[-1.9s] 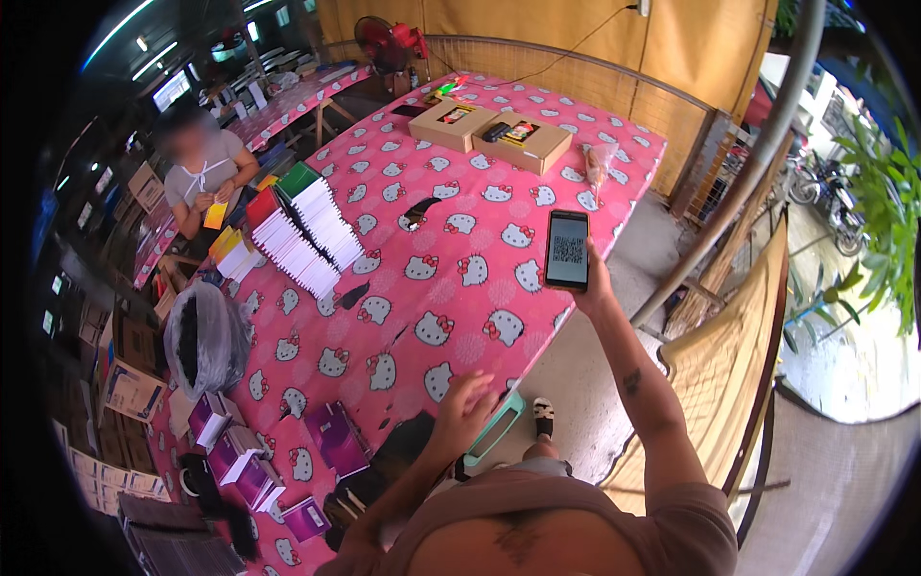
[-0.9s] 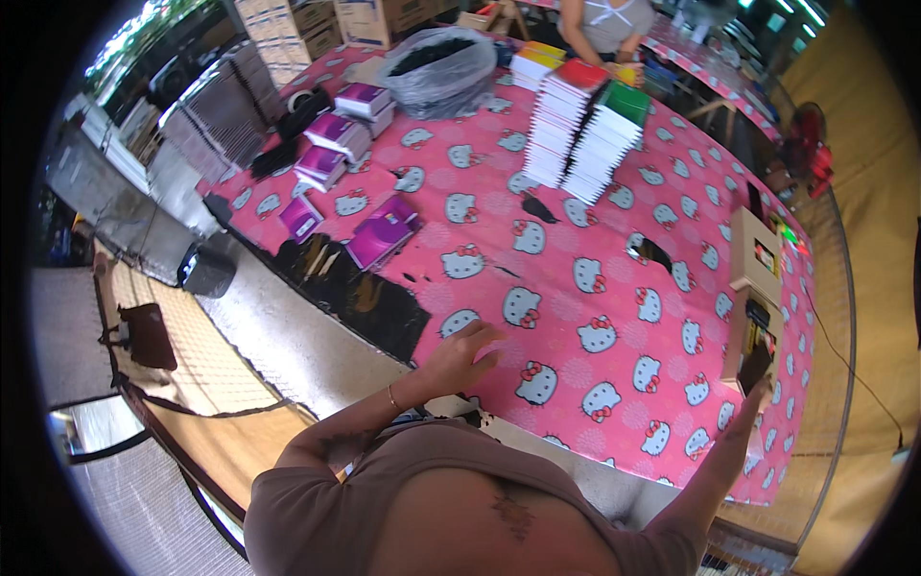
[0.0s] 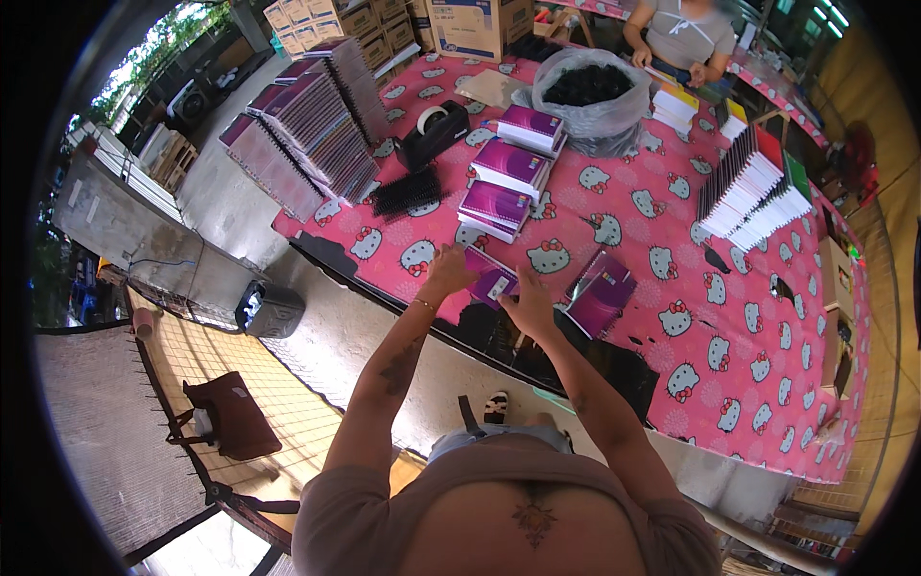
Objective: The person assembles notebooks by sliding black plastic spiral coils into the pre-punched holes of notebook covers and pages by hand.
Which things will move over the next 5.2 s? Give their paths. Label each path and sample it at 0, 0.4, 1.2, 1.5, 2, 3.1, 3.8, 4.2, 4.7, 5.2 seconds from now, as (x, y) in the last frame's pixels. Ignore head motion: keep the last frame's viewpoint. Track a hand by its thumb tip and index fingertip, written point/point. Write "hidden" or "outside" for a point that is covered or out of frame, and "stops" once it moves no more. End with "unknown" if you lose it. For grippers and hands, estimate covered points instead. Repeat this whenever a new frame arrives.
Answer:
small purple notebook: (489, 278) (481, 279) (464, 270) (466, 270) (464, 266) (463, 268) (459, 264) (451, 264) (444, 269) (445, 270)
left hand: (476, 279)/(458, 248) (466, 271)/(457, 244) (411, 207)/(413, 194) (419, 218)/(420, 209) (418, 218)/(420, 204) (410, 235)/(411, 234) (413, 224)/(408, 227) (418, 236)/(423, 226) (417, 246)/(419, 238) (421, 248)/(426, 225)
right hand: (502, 296)/(517, 266) (495, 293)/(505, 265) (469, 275)/(473, 265) (468, 278)/(470, 268) (467, 274)/(469, 267) (467, 271)/(472, 258) (461, 271)/(468, 262) (459, 270)/(464, 260) (454, 276)/(458, 270) (453, 274)/(458, 267)

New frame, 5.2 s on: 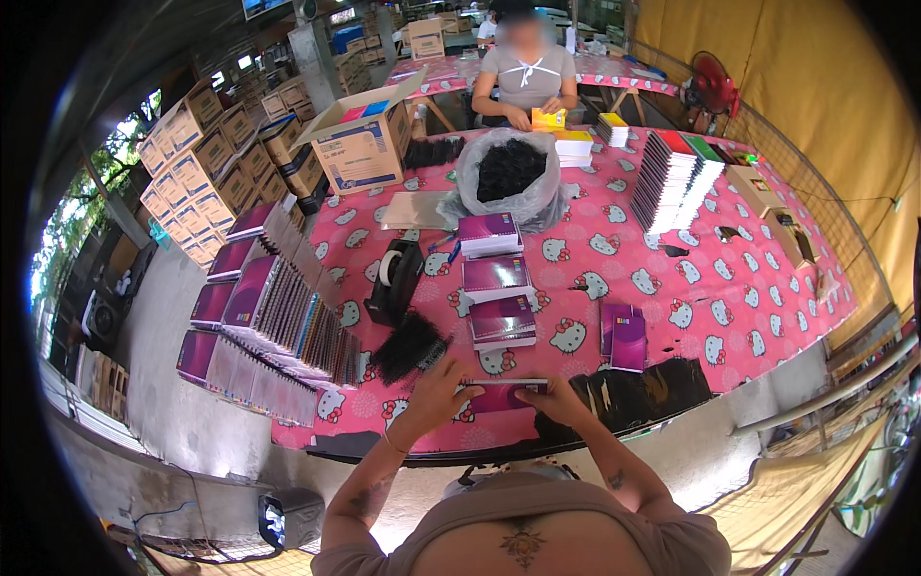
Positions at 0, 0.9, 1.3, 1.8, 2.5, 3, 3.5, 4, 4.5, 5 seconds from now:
small purple notebook: (507, 395) (497, 390) (503, 396) (501, 397) (484, 401) (480, 404) stops
black spiral coil: (460, 384) (461, 385) (462, 385) (456, 395) (465, 398) stops
left hand: (479, 388)/(468, 366) (471, 370)/(465, 357) (472, 389)/(467, 384) (473, 399)/(470, 391) stops
right hand: (518, 393)/(515, 385) (505, 390)/(503, 383) (513, 396)/(509, 387) (511, 401)/(513, 373) (491, 396)/(488, 390) (488, 398)/(485, 395) (490, 399)/(485, 394) (480, 402)/(479, 394) (491, 404)/(489, 397) (492, 405)/(490, 400)

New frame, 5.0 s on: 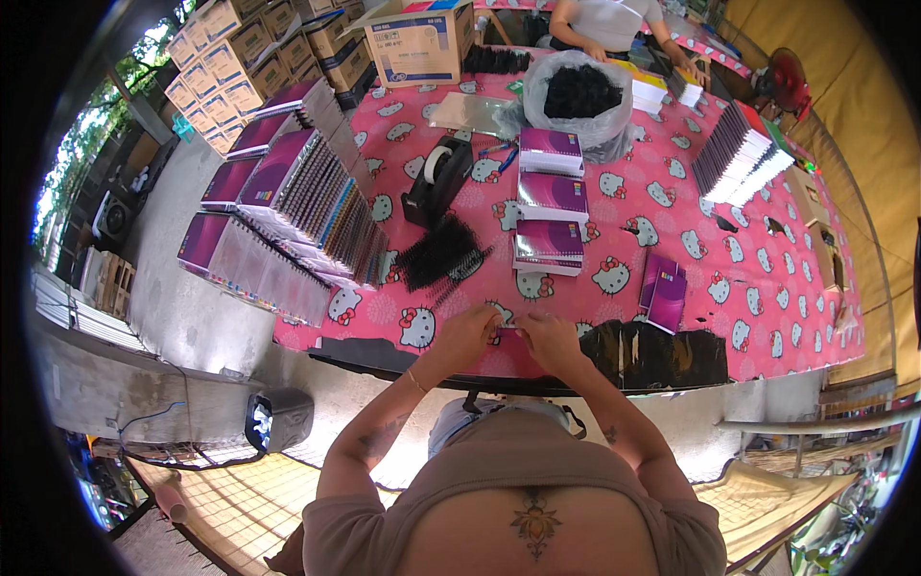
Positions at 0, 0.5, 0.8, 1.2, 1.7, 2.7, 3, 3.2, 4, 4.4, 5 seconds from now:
small purple notebook: (508, 331) (507, 334) (506, 335) (506, 333) (518, 313) (516, 324) (517, 320) (517, 323) (552, 332) (528, 328) (528, 333)
black spiral coil: (491, 325) (488, 328) (481, 337) (470, 344) (467, 340) (470, 305) (482, 305) hidden hidden hidden hidden
green plastic stool: hidden hidden hidden hidden hidden hidden hidden hidden (686, 403) (660, 409) (638, 413)
left hand: (501, 324)/(498, 316) (498, 324)/(493, 330) (496, 322)/(488, 334) (492, 322)/(489, 342) (490, 305)/(503, 320) (499, 305)/(501, 292) (499, 313)/(502, 291) (498, 324)/(513, 302) (513, 322)/(522, 304) (503, 324)/(505, 306) (510, 330)/(510, 312)
right hand: (521, 332)/(520, 326) (524, 334)/(524, 331) (525, 336)/(523, 333) (528, 332)/(524, 329) (544, 315)/(539, 307) (532, 326)/(532, 320) (530, 325)/(531, 317) (521, 329)/(522, 314) (590, 340)/(611, 324) (669, 386)/(659, 381) (635, 372)/(617, 361)

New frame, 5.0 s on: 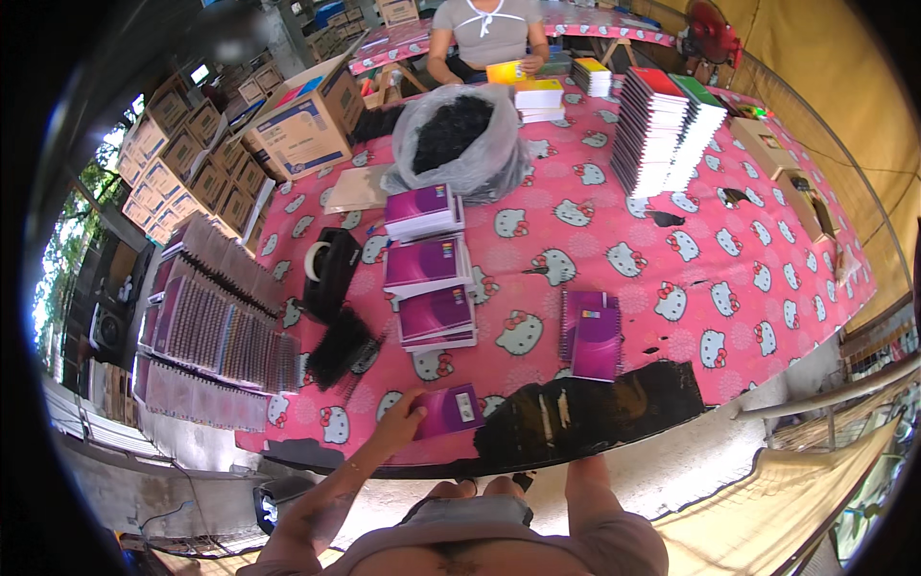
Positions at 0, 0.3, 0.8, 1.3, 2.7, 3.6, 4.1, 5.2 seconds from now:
small purple notebook: (448, 410) (459, 408) (464, 410) (467, 409) (456, 411) (444, 421) (446, 423) (442, 432)
green plastic stool: (618, 452) (615, 451) (560, 488) (551, 500) hidden (495, 524) stops
left hand: (426, 411)/(425, 392) (437, 408)/(437, 388) (443, 406)/(445, 386) (446, 403)/(447, 385) (436, 419)/(434, 397) (396, 436)/(392, 423) (397, 434)/(393, 424) (408, 440)/(401, 429)
right hand: (608, 407)/(589, 398) (616, 466)/(603, 460) (562, 500)/(555, 499) (553, 515)/(551, 513) (466, 417)/(464, 402) (457, 420)/(452, 408) (455, 423)/(449, 412) (455, 430)/(449, 418)

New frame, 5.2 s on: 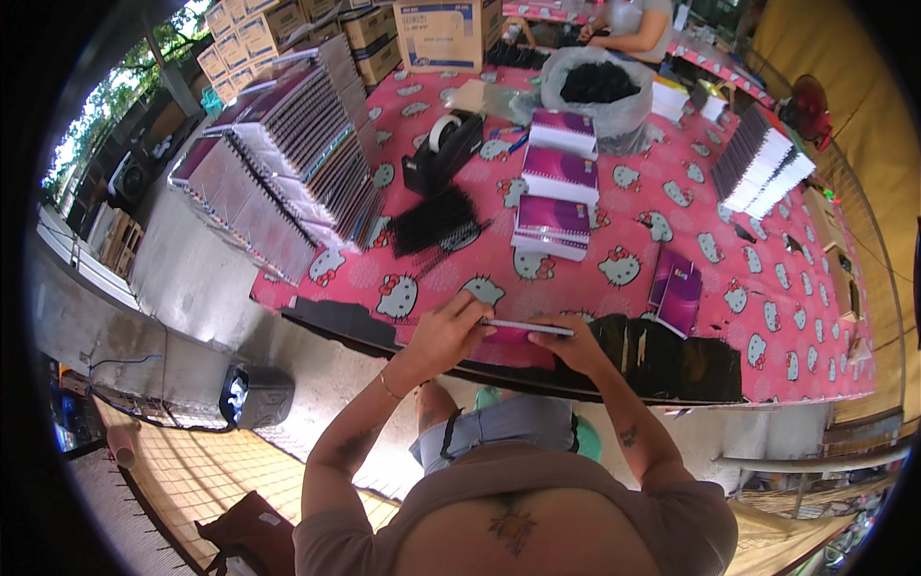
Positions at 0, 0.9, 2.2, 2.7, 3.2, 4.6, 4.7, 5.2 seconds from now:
small purple notebook: (525, 333) (520, 331) (519, 326) (509, 329) (511, 328) (505, 335) (512, 331) (504, 334)
black spiral coil: (472, 318) hidden hidden (453, 317) (446, 321) (450, 313) (452, 313) (462, 314)
left hand: (493, 327)/(489, 313) (509, 343)/(490, 298) (520, 360)/(491, 305) (495, 325)/(497, 313) (500, 326)/(495, 317) (520, 368)/(499, 320) (520, 356)/(499, 304) (515, 356)/(500, 307)
right hand: (532, 338)/(529, 325) (528, 332)/(527, 319) (518, 323)/(515, 310) (510, 335)/(507, 318) (518, 330)/(514, 309) (514, 334)/(510, 318) (513, 339)/(508, 323) (497, 336)/(492, 316)

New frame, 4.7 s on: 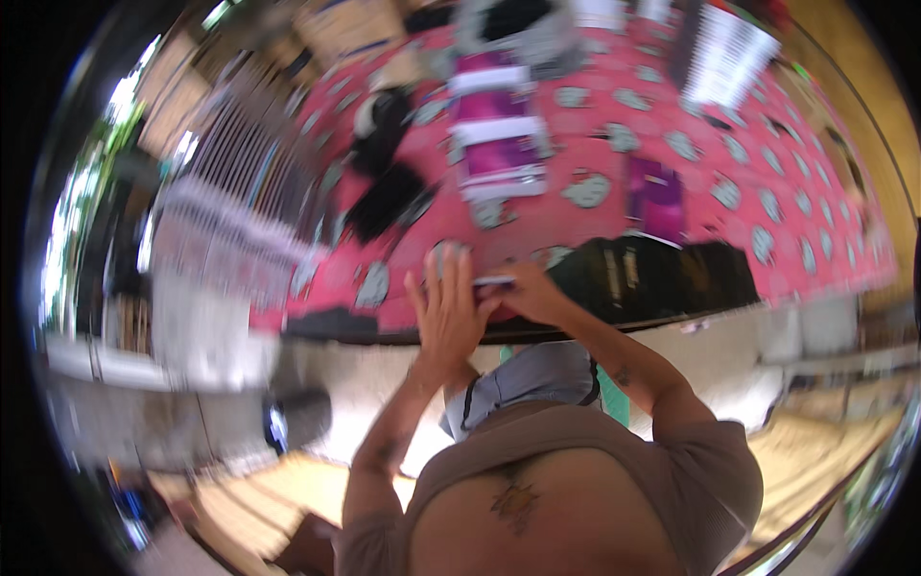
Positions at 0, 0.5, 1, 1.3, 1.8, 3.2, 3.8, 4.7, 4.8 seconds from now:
small purple notebook: (482, 288) (480, 295) (482, 289) (481, 289) (487, 287) (508, 292) (646, 196) stops
small purple notebook: (501, 158) (501, 158) (501, 158) (501, 158) (501, 158) (501, 158) (488, 168) (501, 269) (500, 272)
left hand: (499, 310)/(459, 265) (490, 312)/(459, 268) (482, 294)/(471, 260) (506, 307)/(475, 262) (495, 289)/(487, 256) (497, 291)/(507, 271) (479, 206)/(488, 187) (410, 219)/(404, 214) (415, 218)/(409, 210)
right hand: (486, 295)/(477, 281) (467, 298)/(457, 279) (479, 296)/(471, 279) (483, 297)/(473, 279) (486, 291)/(477, 273) (511, 294)/(504, 266) (597, 228)/(628, 174) (512, 273)/(509, 260) (512, 275)/(509, 261)

